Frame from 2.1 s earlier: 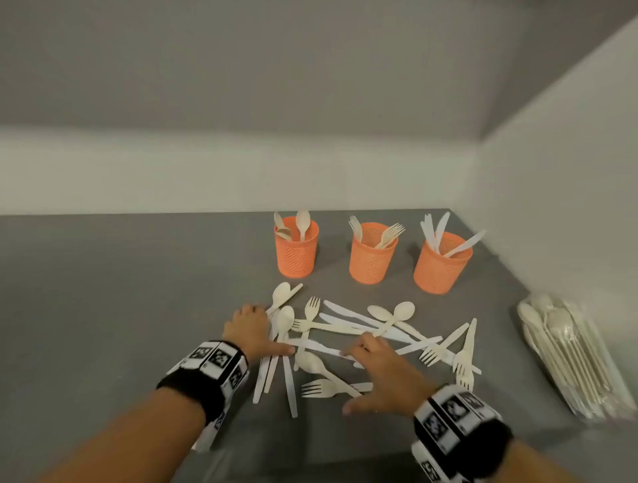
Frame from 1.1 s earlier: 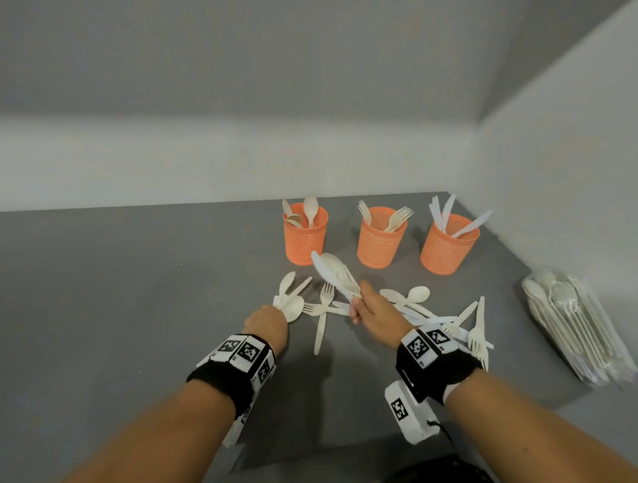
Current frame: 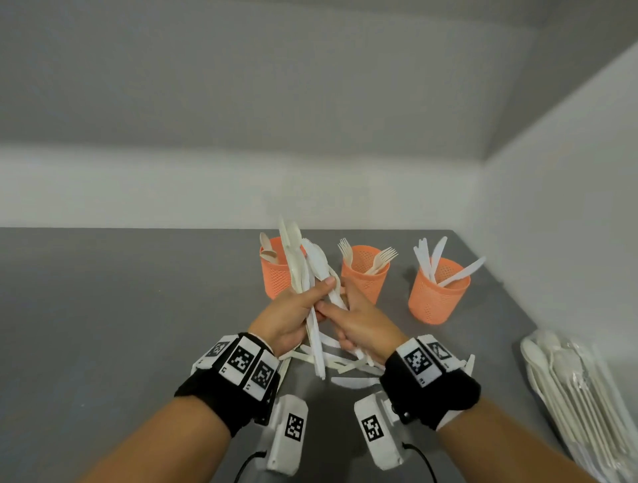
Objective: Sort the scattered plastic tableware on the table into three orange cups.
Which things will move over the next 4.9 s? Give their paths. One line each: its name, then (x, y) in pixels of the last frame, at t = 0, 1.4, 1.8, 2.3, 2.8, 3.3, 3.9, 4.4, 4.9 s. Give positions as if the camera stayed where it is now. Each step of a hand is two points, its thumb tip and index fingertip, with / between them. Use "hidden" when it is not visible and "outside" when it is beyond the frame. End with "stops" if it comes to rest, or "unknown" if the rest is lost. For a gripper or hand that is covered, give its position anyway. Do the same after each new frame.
bunch of mixed plastic cutlery: (304, 284) (368, 263) (358, 263) (363, 264) (368, 260) (360, 254) (364, 269) (366, 292) (335, 284)
white plastic knife: hidden (402, 283) (459, 245) hidden hidden hidden hidden hidden hidden
left hand: (335, 280)/(341, 284) (392, 271)/(399, 264) (376, 267)/(383, 258) (380, 266)/(394, 262) (390, 262)/(393, 253) (377, 248)/(385, 246) (385, 270)/(405, 269) (384, 308)/(397, 311) (348, 270)/(357, 288)
right hand: (316, 298)/(318, 288) (399, 287)/(388, 294) (450, 249)/(446, 247) (429, 248)/(423, 238) (378, 286)/(379, 285) (394, 298)/(386, 302) (456, 248)/(463, 229) (386, 261)/(360, 243) (377, 232)/(384, 245)

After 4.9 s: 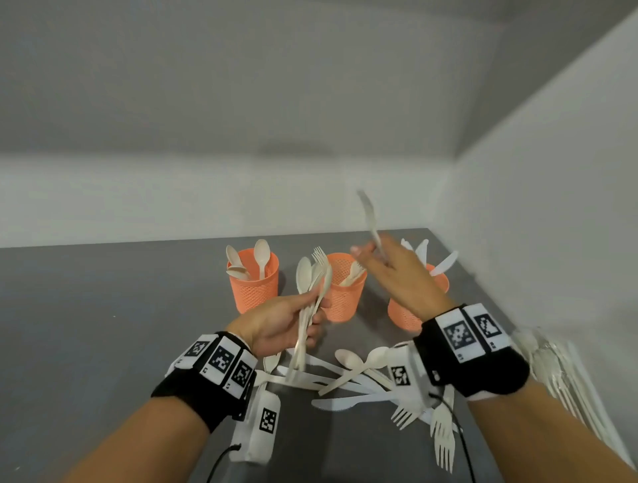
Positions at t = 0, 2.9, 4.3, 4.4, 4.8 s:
bunch of plastic knives and spoons: (349, 380) (349, 380) (306, 362) (304, 363) (290, 308)

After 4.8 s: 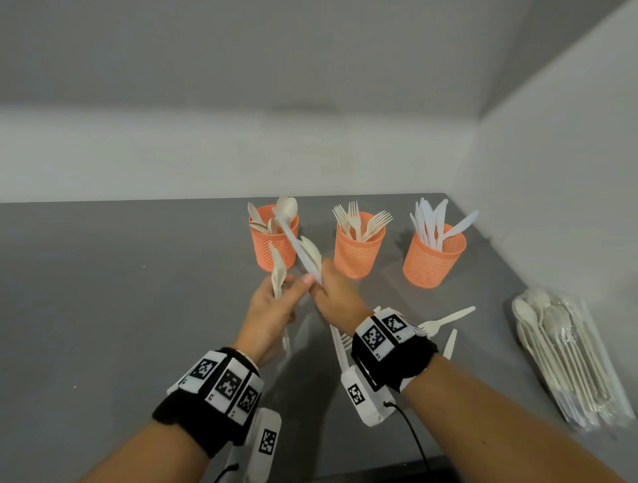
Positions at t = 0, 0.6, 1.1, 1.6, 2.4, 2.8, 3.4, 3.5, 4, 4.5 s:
bunch of plastic spoons, forks and knives: (279, 284) (290, 280) (322, 287) (319, 285) (283, 269) (286, 260) (233, 275) (231, 273) (247, 276) (265, 265)
cream plastic fork: (347, 341) (347, 341) (347, 341) (347, 341) (347, 300) hidden hidden hidden hidden hidden
cream plastic fork: (444, 322) (444, 322) (436, 324) (426, 350) (347, 296) hidden hidden hidden hidden hidden
cream plastic fork: (450, 345) (450, 345) (450, 345) (409, 362) (349, 303) hidden hidden hidden hidden hidden
white plastic knife: hidden hidden hidden hidden (246, 442) (246, 442) (246, 442) (246, 442) (306, 354) (318, 331)
left hand: (310, 275)/(305, 281) (298, 257)/(297, 268) (342, 262)/(333, 272) (344, 261)/(334, 272) (300, 250)/(298, 251) (313, 235)/(315, 236) (250, 251)/(247, 261) (254, 255)/(245, 261) (270, 255)/(264, 261) (291, 245)/(285, 240)
right hand: (297, 279)/(303, 272) (400, 292)/(381, 284) (439, 337)/(429, 329) (432, 347)/(417, 339) (366, 309)/(365, 304) (296, 261)/(288, 251) (258, 335)/(283, 349) (242, 390)/(283, 395) (329, 364)/(332, 353) (286, 315)/(298, 280)

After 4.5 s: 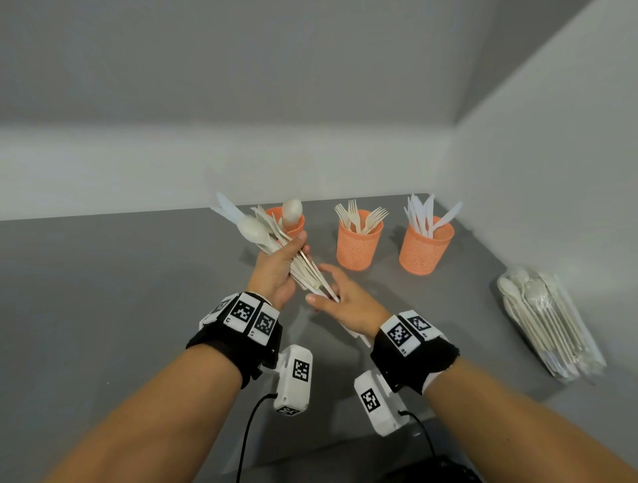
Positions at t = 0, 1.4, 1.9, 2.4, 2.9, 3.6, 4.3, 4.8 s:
bunch of plastic spoons, forks and knives: (284, 254) (298, 245) (286, 242) (310, 271) (293, 273) (354, 250) (360, 241) (365, 239)
bunch of white plastic knives: hidden (332, 276) (342, 277) (352, 211) (421, 147) (433, 199) (419, 215) (419, 215)
left hand: (306, 235)/(300, 231) (321, 240)/(315, 231) (300, 236)/(297, 227) (334, 287)/(335, 277) (319, 280)/(313, 276) (369, 251)/(371, 247) (375, 241)/(378, 236) (375, 237)/(388, 238)
right hand: (306, 295)/(313, 267) (353, 291)/(342, 289) (346, 288)/(338, 291) (325, 214)/(316, 215) (400, 144)/(387, 151) (428, 202)/(431, 209) (426, 183)/(431, 171) (364, 221)/(351, 228)

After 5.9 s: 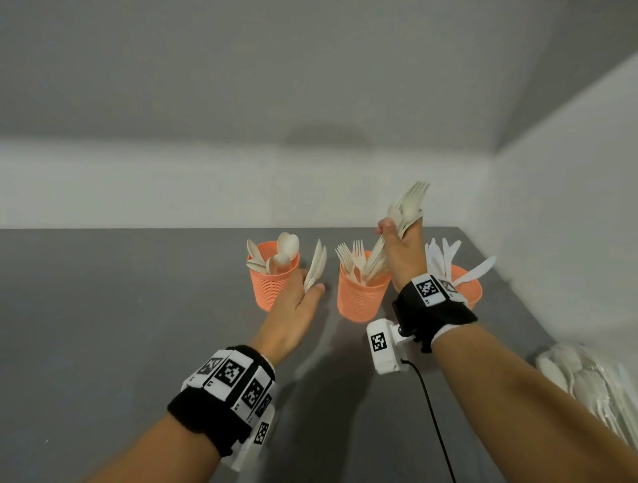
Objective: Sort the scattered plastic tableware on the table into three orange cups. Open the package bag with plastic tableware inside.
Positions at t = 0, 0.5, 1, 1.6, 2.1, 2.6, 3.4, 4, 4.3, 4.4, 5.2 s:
clear zip bag of plastic cutlery: (590, 388) (590, 388) (590, 388) (590, 388) (590, 388) hidden hidden hidden (330, 417) (337, 415) (355, 441)
bunch of plastic spoons, forks and knives: (315, 269) (305, 271) hidden hidden (286, 251) stops
bunch of cream plastic forks: (397, 227) (349, 256) (359, 264) stops
left hand: (321, 282)/(326, 280) (313, 282)/(313, 290) unknown
right hand: (388, 219)/(395, 207) (349, 255)/(357, 241) unknown

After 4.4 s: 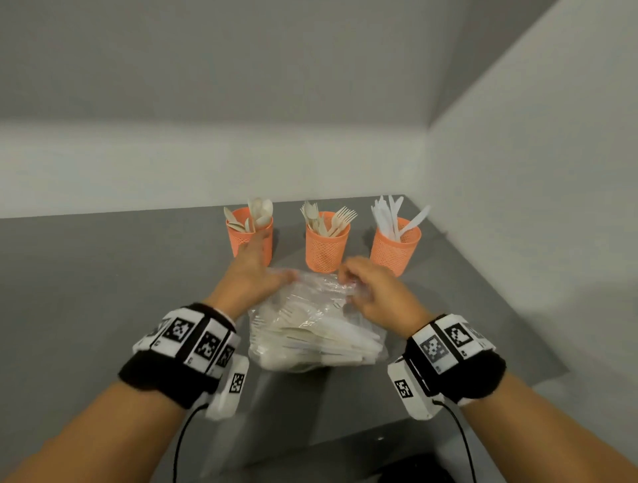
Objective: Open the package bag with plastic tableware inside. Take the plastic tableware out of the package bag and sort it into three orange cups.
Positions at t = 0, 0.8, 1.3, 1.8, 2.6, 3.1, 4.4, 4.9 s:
clear zip bag of plastic cutlery: (314, 324) (331, 326) (341, 323) (334, 337) (327, 324) (329, 332) (314, 326) (339, 331)
large bundle of plastic cutlery: hidden hidden hidden hidden hidden hidden (334, 294) (375, 264)
left hand: (298, 270)/(275, 233) (326, 270)/(328, 260) (310, 302)/(292, 324) (270, 307)/(275, 283) (287, 324)/(304, 304) (311, 327)/(299, 296) (266, 300)/(261, 310) (329, 353)/(324, 308)
right hand: (349, 301)/(337, 287) (350, 294)/(351, 303) (373, 269)/(368, 272) (389, 322)/(380, 322) (331, 342)/(333, 314) (332, 357)/(327, 319) (333, 322)/(331, 292) (351, 283)/(355, 268)

